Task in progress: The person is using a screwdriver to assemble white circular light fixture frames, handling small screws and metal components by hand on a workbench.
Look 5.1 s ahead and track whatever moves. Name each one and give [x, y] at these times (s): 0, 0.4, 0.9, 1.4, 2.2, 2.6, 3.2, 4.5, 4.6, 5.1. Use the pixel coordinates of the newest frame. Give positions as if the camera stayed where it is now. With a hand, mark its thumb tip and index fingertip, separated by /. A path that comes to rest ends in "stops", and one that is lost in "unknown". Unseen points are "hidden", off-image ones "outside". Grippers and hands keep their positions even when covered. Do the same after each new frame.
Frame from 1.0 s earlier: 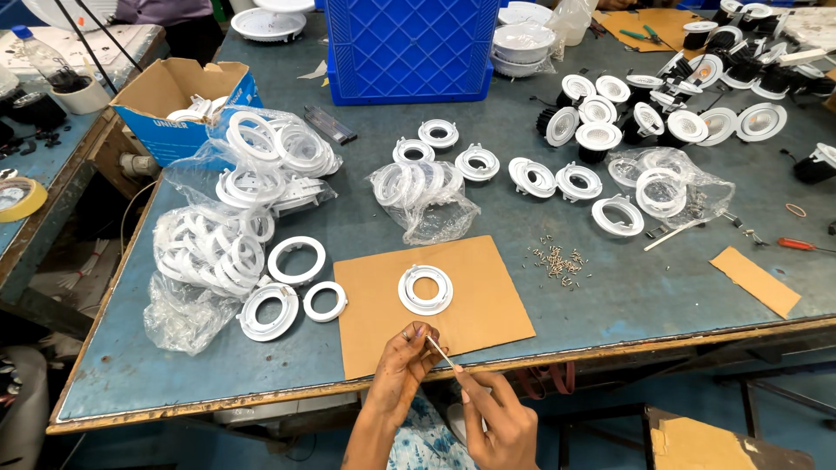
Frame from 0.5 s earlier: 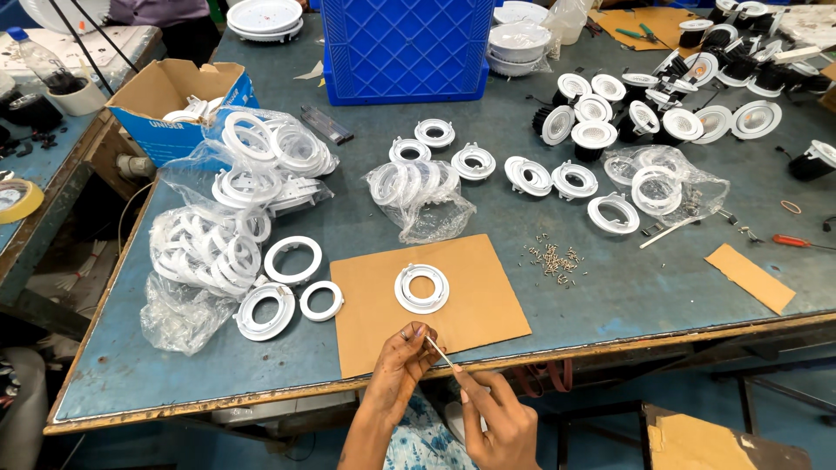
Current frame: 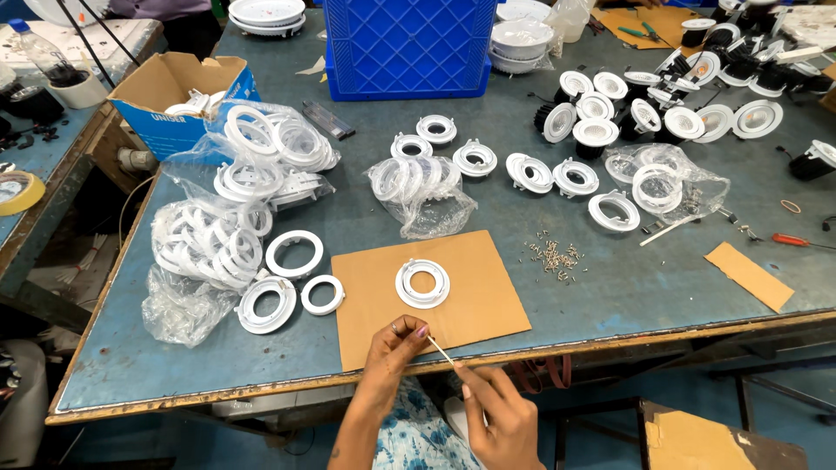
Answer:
yellow-handled screwdriver: [456, 367] [468, 383] [490, 359] [470, 348] [465, 348] [473, 355] [466, 363] [471, 366] [474, 370] [464, 368]
white circular light fixture frame: [422, 283] [422, 283] [422, 283] [424, 296] [424, 296] [423, 299] [422, 302] [424, 309] stops
small metal screw: [427, 336] [438, 332] [459, 314] [443, 319] hidden hidden hidden hidden hidden hidden
left hand: [424, 328]/[428, 336] [442, 336]/[440, 333] [431, 311]/[425, 289] [431, 319]/[432, 306] [430, 320]/[433, 308] [430, 322]/[434, 310] [428, 325]/[435, 315] [428, 333]/[434, 322] stops
right hand: [471, 386]/[461, 363] [480, 381]/[461, 366] [487, 365]/[490, 347] [476, 370]/[472, 348] [472, 369]/[467, 346] [480, 349]/[478, 343] [469, 362]/[468, 359] [478, 361]/[479, 359] [476, 367]/[480, 362] [467, 374]/[471, 362]

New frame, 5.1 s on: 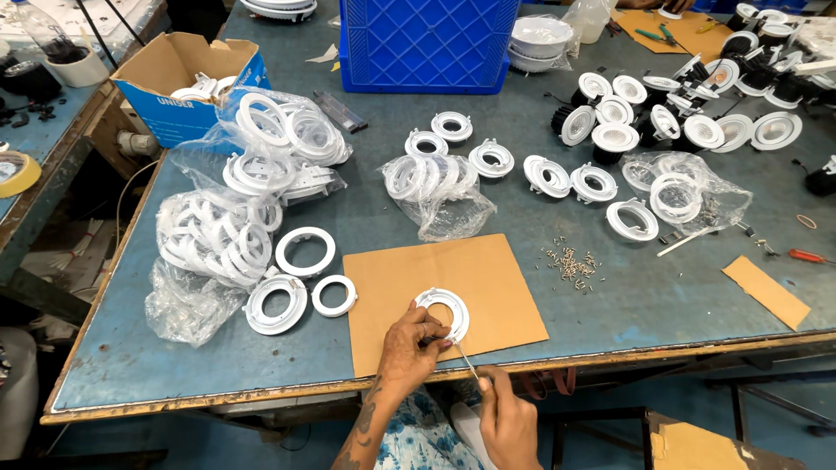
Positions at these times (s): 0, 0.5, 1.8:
right hand: [480, 385]/[484, 372] [485, 385]/[494, 361] [496, 374]/[500, 365]

